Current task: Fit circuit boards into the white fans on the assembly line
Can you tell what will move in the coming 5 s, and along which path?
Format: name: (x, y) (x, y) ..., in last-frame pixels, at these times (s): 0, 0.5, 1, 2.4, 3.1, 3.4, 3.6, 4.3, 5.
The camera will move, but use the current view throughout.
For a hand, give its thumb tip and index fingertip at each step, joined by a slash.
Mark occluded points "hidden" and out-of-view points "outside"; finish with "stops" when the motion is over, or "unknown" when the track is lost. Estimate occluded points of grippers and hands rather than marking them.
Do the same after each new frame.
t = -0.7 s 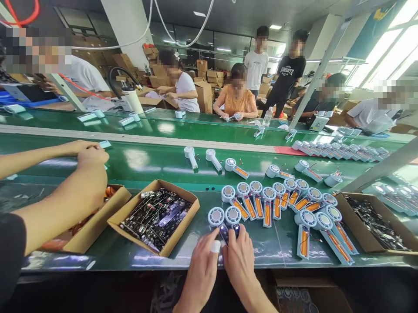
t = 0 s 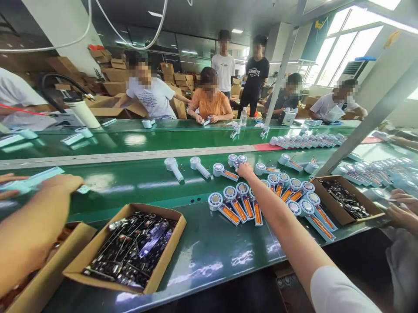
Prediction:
white handheld fan: (234, 163) (263, 172) stops
white handheld fan: (243, 161) (270, 175) stops
white handheld fan: (224, 172) (226, 169) (216, 222) (226, 251) stops
black circuit board: hidden hidden hidden (198, 260) (207, 269) (206, 264) (215, 262) (216, 260) (219, 259)
right hand: (234, 168)/(237, 164) (225, 172)/(226, 168) (225, 231)/(218, 231) (238, 265)/(229, 274) (237, 262)/(217, 266) (231, 255)/(220, 259) (231, 255)/(220, 259) (228, 255)/(221, 260) (229, 254)/(219, 256)

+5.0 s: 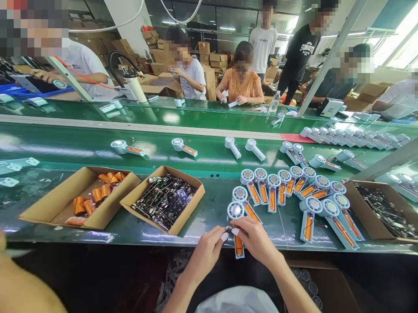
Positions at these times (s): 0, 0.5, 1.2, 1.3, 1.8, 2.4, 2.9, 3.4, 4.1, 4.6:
white handheld fan: (237, 224) (237, 226) (231, 228) (231, 229) (231, 229) (231, 229) (231, 229) (232, 231) (232, 229) (229, 231)
black circuit board: (228, 230) (222, 229) (224, 233) (224, 234) (218, 233) (223, 231) (221, 233) stops
left hand: (224, 233)/(233, 236) (219, 235)/(226, 229) (217, 235)/(226, 228) (220, 233)/(227, 230) (219, 236)/(221, 230) (216, 241)/(224, 231) (217, 237)/(224, 230) (212, 246)/(228, 232) (212, 246)/(227, 232) (212, 242)/(218, 232)
right hand: (237, 228)/(229, 227) (249, 226)/(245, 223) (234, 234)/(225, 235) (234, 238)/(225, 240) (232, 230)/(223, 230) (230, 231)/(224, 236) (230, 230)/(222, 229) (240, 234)/(231, 231) (238, 229)/(228, 223) (230, 233)/(220, 233)

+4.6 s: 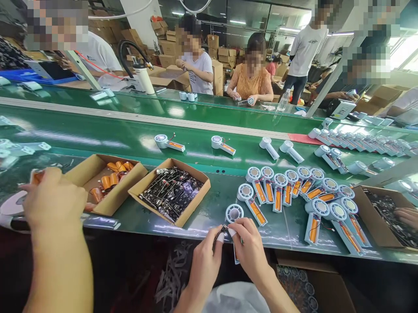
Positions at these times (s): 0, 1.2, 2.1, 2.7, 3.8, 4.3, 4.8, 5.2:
white handheld fan: (235, 228) (240, 228) (230, 225) (235, 230) (235, 218) (230, 211) stops
black circuit board: (224, 230) (248, 257) (253, 230) (240, 238) (238, 237) (232, 219) (237, 226) (237, 226)
left hand: (218, 237)/(224, 228) (224, 237)/(234, 235) (231, 227)/(231, 224) (231, 229)/(237, 228) (232, 225)/(231, 213) (195, 196)/(199, 198) (186, 184)/(186, 183) (188, 181)/(192, 176)
right hand: (236, 230)/(226, 229) (237, 227)/(233, 229) (246, 228)/(246, 220) (236, 236)/(245, 261) (240, 244)/(236, 218) (239, 228)/(241, 210) (251, 231)/(251, 212) (259, 218)/(256, 206)

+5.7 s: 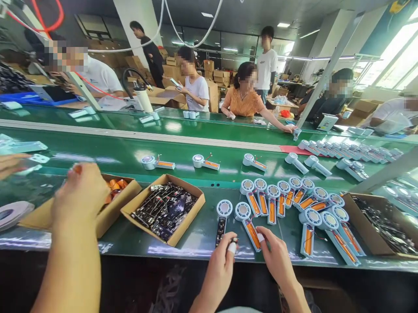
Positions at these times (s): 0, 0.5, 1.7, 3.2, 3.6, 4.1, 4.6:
white handheld fan: (248, 223) (249, 224) (242, 236) stops
black circuit board: (234, 241) (229, 241) (225, 236) (234, 240) (234, 239) (230, 241) (226, 243)
left hand: (234, 245)/(237, 238) (234, 243)/(235, 235) (236, 236)/(235, 242) (230, 243)/(233, 254) (229, 243)/(235, 252) (225, 247)/(232, 240) (224, 248)/(230, 236)
right hand: (261, 236)/(254, 229) (257, 230)/(249, 229) (242, 239)/(232, 238) (243, 238)/(234, 240) (240, 238)/(234, 240) (258, 234)/(255, 234) (243, 237)/(236, 235)

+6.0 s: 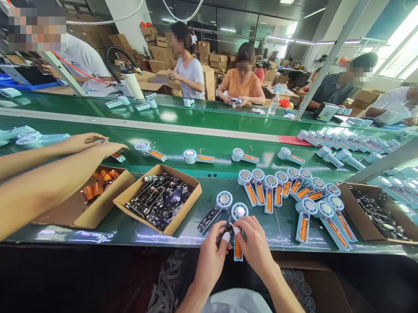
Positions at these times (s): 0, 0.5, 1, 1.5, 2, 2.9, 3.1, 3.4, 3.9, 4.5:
black circuit board: (226, 232) (229, 229) (226, 232) (225, 231) (228, 227) (228, 229) (230, 226) (230, 229) (221, 237) (251, 260)
left hand: (226, 235)/(228, 225) (226, 236)/(232, 227) (223, 234)/(230, 223) (219, 241)/(235, 227) (218, 238)/(234, 226) (221, 236)/(229, 229) (223, 239)/(233, 229) (222, 235)/(232, 232) (227, 234)/(234, 229) (241, 231)/(244, 231)
right hand: (240, 227)/(231, 229) (239, 228)/(232, 227) (243, 229)/(237, 221) (240, 224)/(235, 226) (242, 229)/(232, 230) (238, 226)/(232, 231) (238, 227)/(234, 235) (238, 226)/(229, 226) (235, 223)/(232, 232) (238, 238)/(235, 238)

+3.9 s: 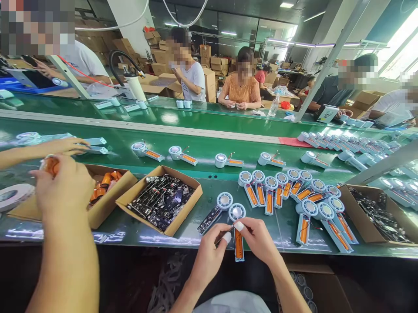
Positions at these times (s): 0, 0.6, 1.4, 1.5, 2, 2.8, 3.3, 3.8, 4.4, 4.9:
white handheld fan: (238, 228) (237, 229) (234, 223) (235, 224) (232, 225) (239, 227) (236, 224) (235, 225) (241, 216) (240, 218)
black circuit board: (221, 238) (251, 261) (251, 253) (255, 255) (243, 253) (243, 239) (242, 235) (242, 238) (246, 228) hidden
left hand: (227, 235)/(234, 231) (241, 233)/(244, 233) (236, 232)/(234, 218) (236, 230)/(235, 219) (236, 229)/(236, 230) (240, 233)/(238, 221) (236, 225)/(239, 216) (236, 223)/(239, 224) (239, 223)/(238, 213) (240, 224)/(245, 220)
right hand: (235, 224)/(232, 233) (237, 239)/(235, 239) (249, 232)/(245, 224) (246, 236)/(245, 225) (241, 254)/(241, 258) (245, 232)/(246, 250) (245, 248)/(244, 225) (250, 253)/(246, 228) (247, 244)/(248, 222) unknown

